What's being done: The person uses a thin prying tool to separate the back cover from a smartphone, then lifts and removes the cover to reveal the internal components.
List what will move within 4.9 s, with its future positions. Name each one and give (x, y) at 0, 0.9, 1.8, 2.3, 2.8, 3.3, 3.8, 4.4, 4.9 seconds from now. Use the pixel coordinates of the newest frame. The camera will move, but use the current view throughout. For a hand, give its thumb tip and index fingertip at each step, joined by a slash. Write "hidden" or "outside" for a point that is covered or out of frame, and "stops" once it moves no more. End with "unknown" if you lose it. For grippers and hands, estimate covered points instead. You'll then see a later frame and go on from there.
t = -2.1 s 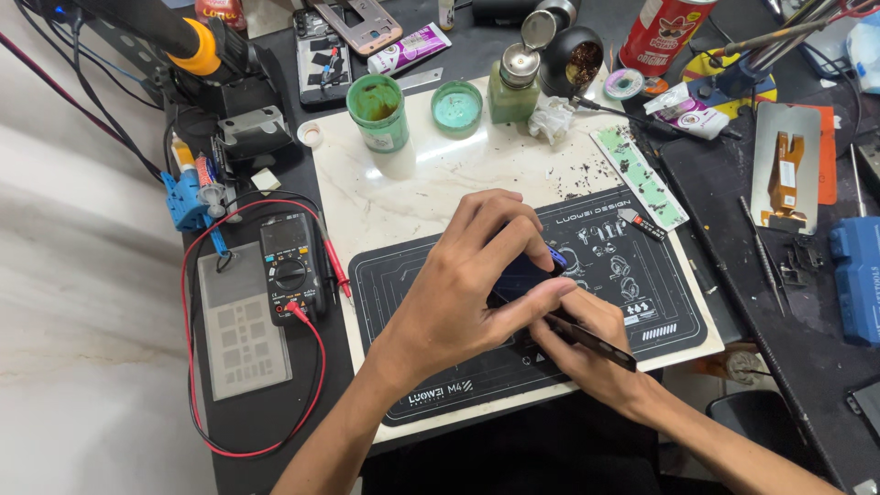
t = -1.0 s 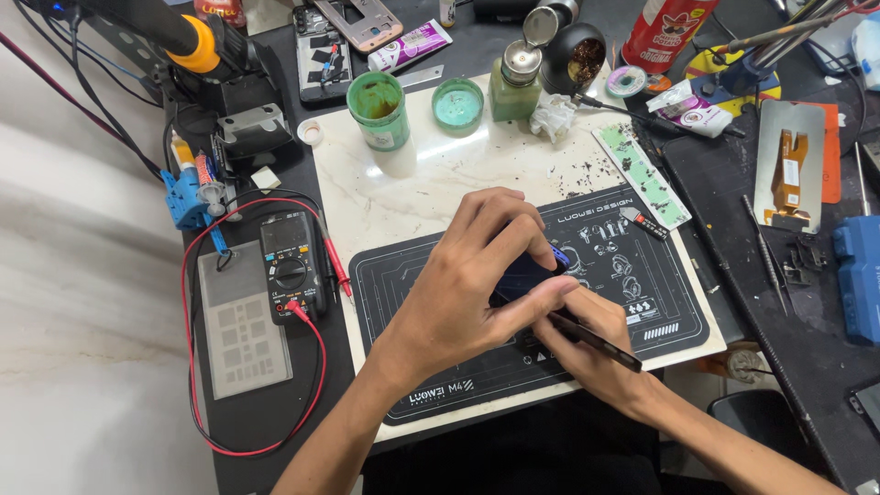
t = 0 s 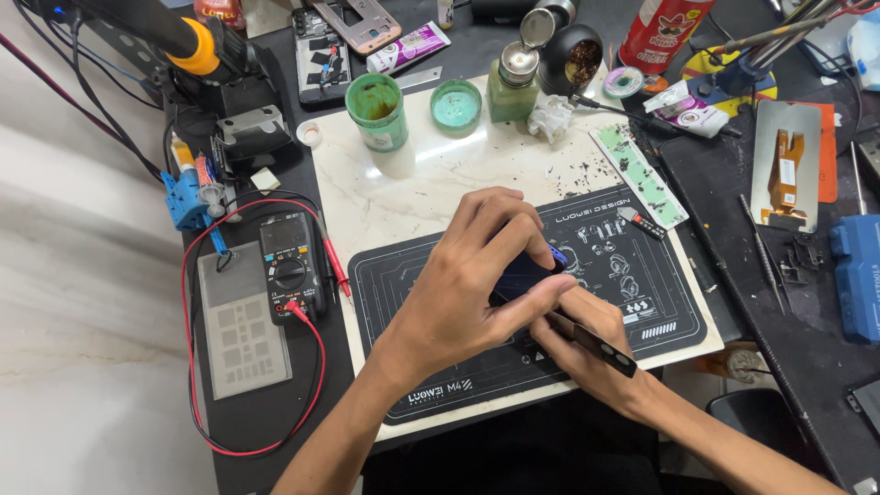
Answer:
blue smartphone: (523, 278) (518, 280) (523, 277) (522, 275) (505, 285) (472, 262) (479, 266) (484, 273) (471, 282)
thin black-handled prying tool: (584, 340) (585, 348) (575, 341) (567, 336) (610, 296) (550, 264) (536, 360) (625, 240) (556, 25)
left hand: (568, 286)/(539, 260) (565, 293)/(532, 266) (568, 289)/(534, 264) (567, 287)/(533, 262) (500, 325)/(484, 306) (444, 300)/(448, 276) (517, 283)/(457, 224) (515, 315)/(486, 260) (501, 323)/(476, 266)
right hand: (534, 316)/(539, 311) (533, 320)/(539, 317) (526, 323)/(535, 317) (524, 325)/(529, 318) (546, 315)/(544, 299) (501, 294)/(490, 275) (508, 330)/(501, 302) (568, 226)/(572, 211) (523, 48)/(538, 44)

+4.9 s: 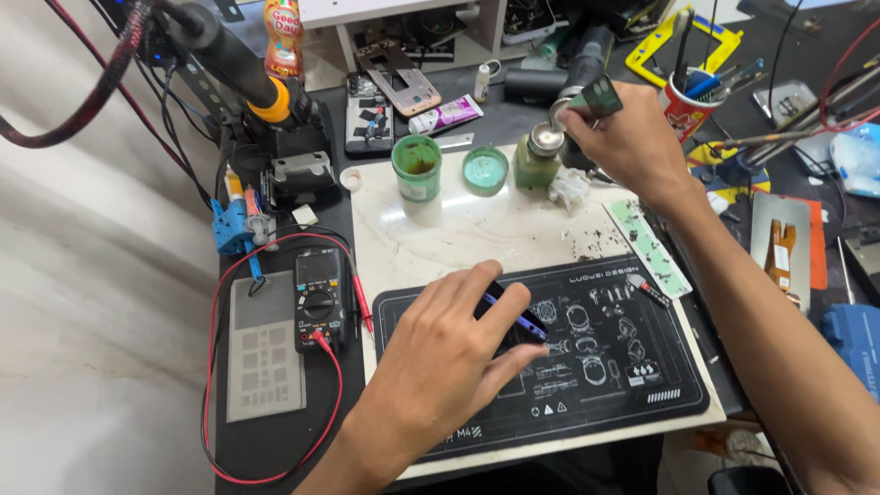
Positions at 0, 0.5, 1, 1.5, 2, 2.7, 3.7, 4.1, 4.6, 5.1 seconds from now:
thin black-handled prying tool: (591, 104) (570, 89) (622, 116) (661, 369) (640, 391) (633, 395) (633, 398) (627, 397) (621, 400) (629, 397)
left hand: (536, 356)/(518, 301) (534, 354)/(515, 299) (532, 354)/(511, 295) (513, 339)/(493, 297) (523, 347)/(509, 306) (527, 344)/(513, 302) stops
right hand: (561, 120)/(573, 118) (550, 117)/(570, 121) (570, 127)/(583, 132) (572, 345)/(567, 332) (556, 355)/(563, 340) (551, 348)/(559, 334) (560, 350)/(564, 333) (557, 346)/(562, 332) (551, 351)/(557, 338) (557, 347)/(561, 334)

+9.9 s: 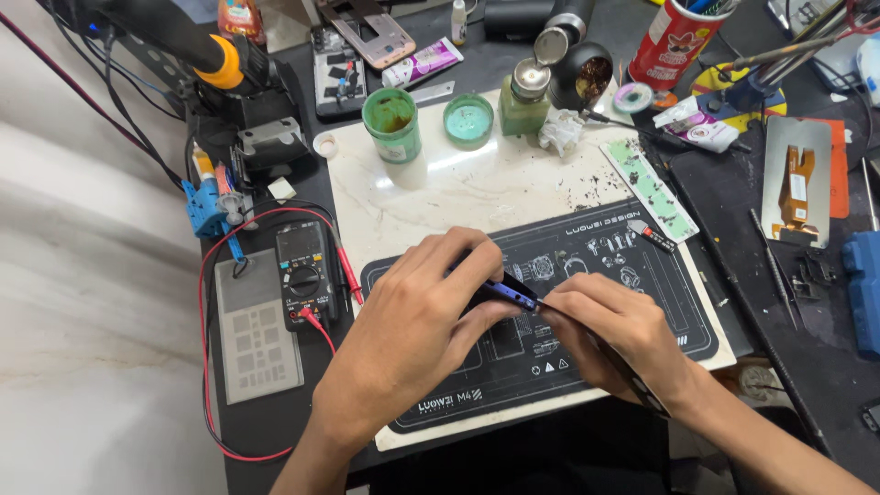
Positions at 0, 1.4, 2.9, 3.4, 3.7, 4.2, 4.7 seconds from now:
blue smartphone: (503, 287) (503, 290) (497, 276) (479, 312) (469, 333) (468, 332) (472, 324)
thin black-handled prying tool: (612, 357) (611, 359) (616, 65) (568, 12) (548, 17) (564, 16) (641, 376)
left hand: (512, 315)/(490, 274) (512, 316)/(494, 274) (535, 325)/(490, 262) (485, 335)/(471, 301) (469, 389)/(459, 354) (466, 395)/(451, 365) (466, 390)/(453, 354)
right hand: (549, 314)/(549, 306) (546, 314)/(546, 308) (569, 91)/(559, 61) (549, 49)/(545, 36) (538, 55)/(538, 42) (536, 50)/(536, 38) (564, 350)/(572, 334)

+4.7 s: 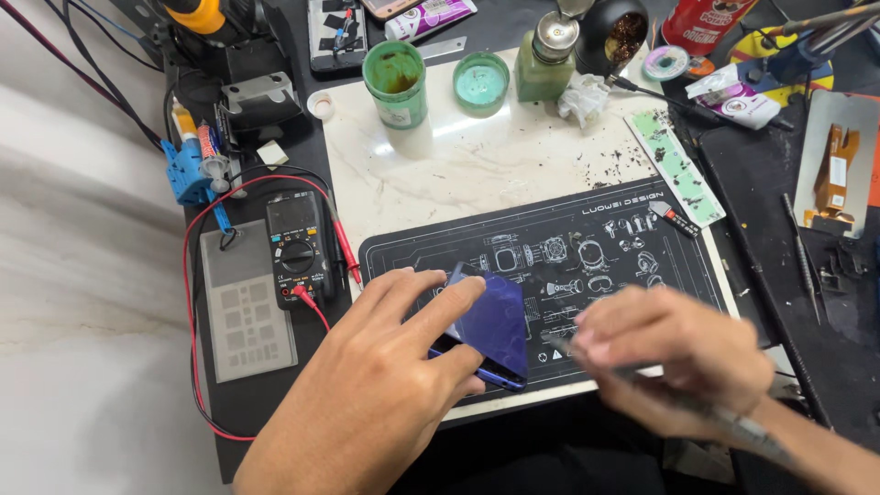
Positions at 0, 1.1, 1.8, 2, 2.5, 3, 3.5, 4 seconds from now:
blue smartphone: (484, 327) (490, 328) (504, 310) (522, 289) (523, 269) (520, 267) (523, 269) (530, 269)
thin black-handled prying tool: (674, 399) (628, 418) (642, 382) (656, 353) (654, 335) (632, 336) (633, 339) (627, 331)
left hand: (476, 400)/(462, 359) (487, 389)/(468, 356) (496, 336)/(486, 304) (525, 316)/(504, 278) (583, 293)/(516, 255) (568, 286)/(517, 260) (568, 288)/(524, 254) (582, 290)/(529, 252)
right hand: (585, 361)/(598, 346) (554, 382)/(563, 365) (563, 347)/(568, 323) (569, 324)/(571, 303) (572, 301)/(581, 288) (565, 302)/(574, 293) (563, 305)/(571, 296) (558, 299)/(570, 294)

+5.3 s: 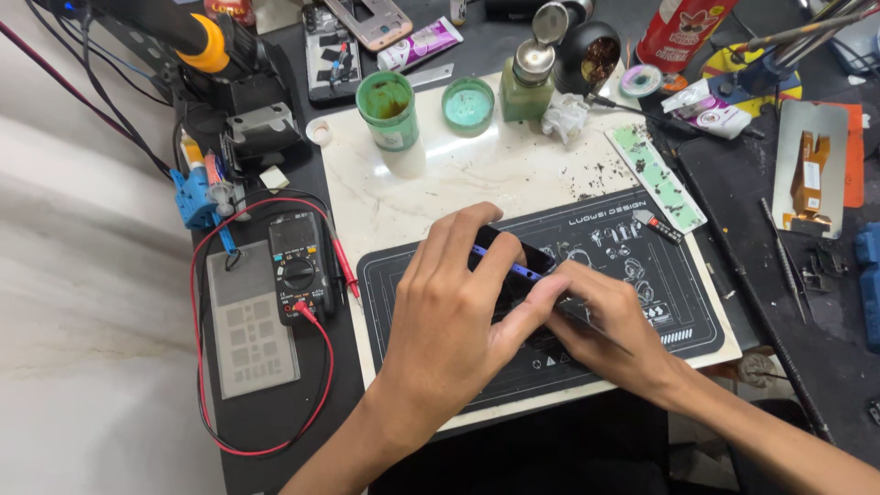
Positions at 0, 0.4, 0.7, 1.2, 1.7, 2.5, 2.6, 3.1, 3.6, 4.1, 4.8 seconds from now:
blue smartphone: (514, 265) (512, 262) (514, 262) (505, 259) (490, 252) (457, 230) (457, 230) (448, 232) stops
thin black-handled prying tool: (580, 319) (582, 319) (579, 320) (581, 317) (569, 317) (558, 312) (557, 312) (560, 316) (555, 313) (558, 315) (571, 275)
left hand: (558, 286)/(511, 255) (556, 282)/(509, 256) (560, 282)/(511, 252) (550, 275)/(503, 255) (538, 269)/(497, 248) (468, 201)/(426, 187) (467, 198)/(424, 191) (453, 193)/(415, 177) stops
right hand: (538, 310)/(541, 293) (536, 311)/(538, 293) (538, 315)/(538, 295) (534, 309)/(530, 285) (524, 310)/(525, 291) (509, 299)/(511, 287) (507, 297)/(509, 286) (509, 296)/(511, 285) (508, 294)/(511, 286) (510, 291)/(515, 288) (538, 296)/(532, 277)

